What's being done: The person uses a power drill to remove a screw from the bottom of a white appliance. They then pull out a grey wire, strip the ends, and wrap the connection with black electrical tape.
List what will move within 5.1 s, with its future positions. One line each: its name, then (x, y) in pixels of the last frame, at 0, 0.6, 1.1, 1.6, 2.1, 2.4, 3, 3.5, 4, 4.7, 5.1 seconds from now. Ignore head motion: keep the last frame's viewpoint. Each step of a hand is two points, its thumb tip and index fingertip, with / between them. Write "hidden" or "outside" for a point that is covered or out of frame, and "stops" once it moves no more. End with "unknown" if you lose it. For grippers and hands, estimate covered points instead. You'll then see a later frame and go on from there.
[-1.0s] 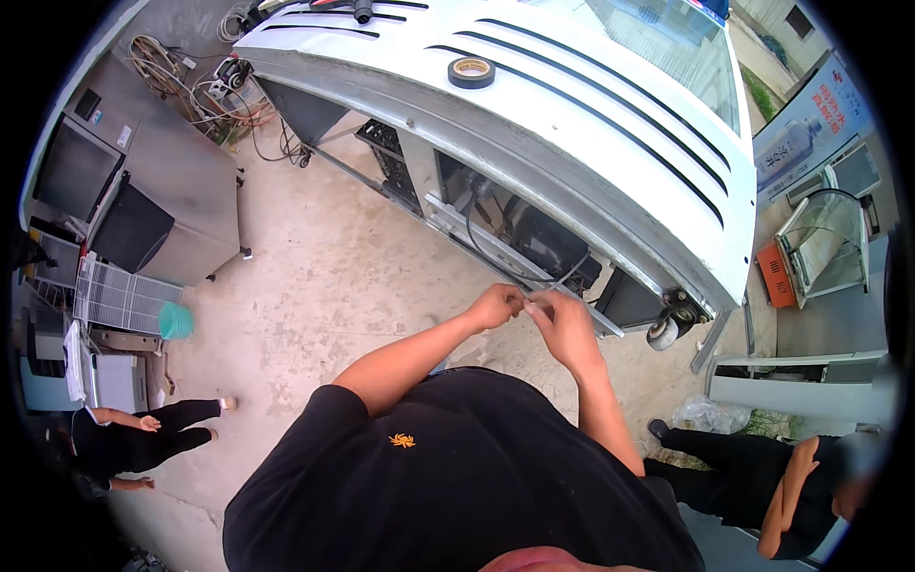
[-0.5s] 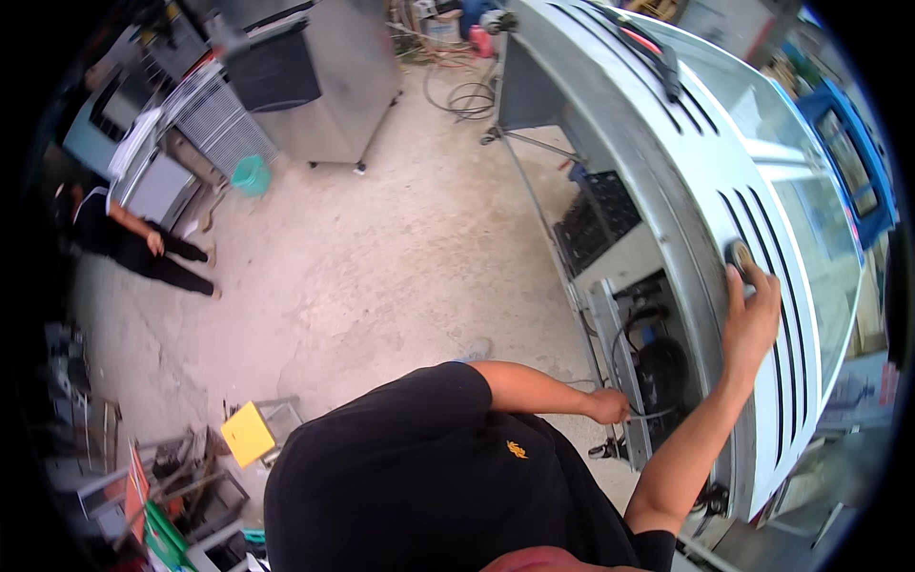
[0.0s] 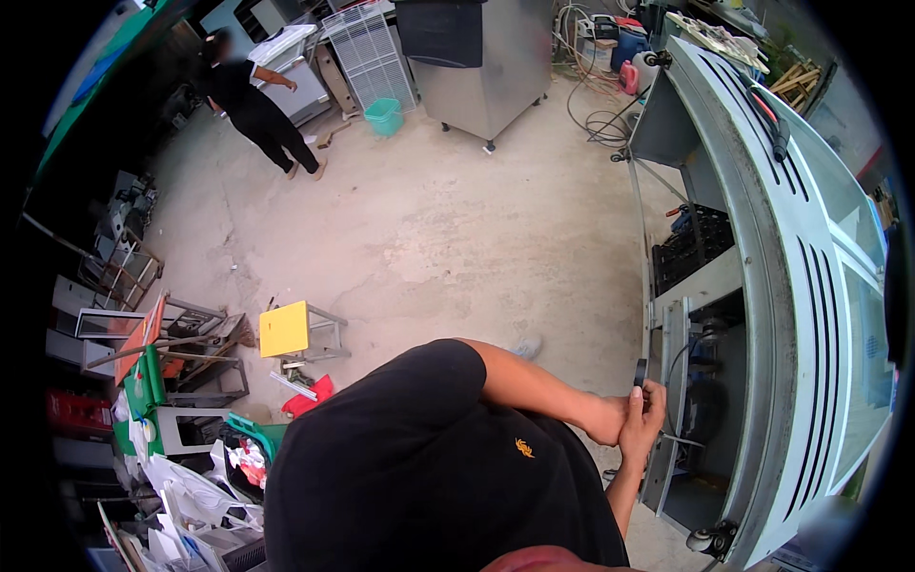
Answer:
roll of black electrical tape: (639, 376) (598, 403) (537, 423) (547, 415) (567, 458) (578, 476) (596, 470) (593, 468) (588, 489) (592, 469) (620, 478)
grey wire: (661, 436) (647, 422) (647, 422) (647, 422) (647, 422) (647, 422) (647, 422) (647, 422) (647, 422) (647, 422) (652, 440)
left hand: (625, 439)/(635, 433) (576, 401)/(594, 390) (531, 413)/(553, 411) (523, 417)/(543, 414) (554, 475)/(572, 475) (580, 483)/(594, 481) (601, 471)/(610, 475) (603, 460)/(606, 459) (612, 461)/(613, 458) (608, 454)/(603, 457) (649, 445)/(648, 435)
right hand: (642, 390)/(644, 387) (583, 427)/(600, 417) (513, 438)/(527, 431) (550, 445)/(537, 440) (577, 494)/(582, 480) (568, 502)/(575, 495) (586, 488)/(591, 485) (587, 490)/(590, 485) (585, 497)/(586, 494) (600, 478)/(590, 475) (621, 480)/(615, 480)

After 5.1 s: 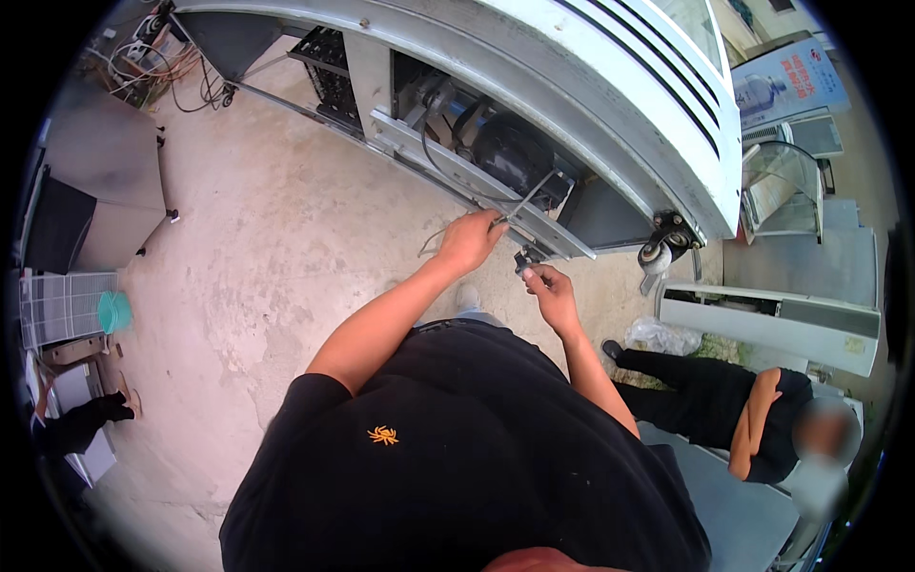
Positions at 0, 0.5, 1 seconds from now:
roll of black electrical tape: (526, 269) (524, 260) (485, 250)
grey wire: (503, 219) (497, 226) (472, 244)
left hand: (505, 229)/(494, 222) (496, 229)/(490, 237) (467, 248)/(464, 237)
right hand: (527, 275)/(524, 278) (528, 263)/(522, 265) (495, 261)/(490, 244)

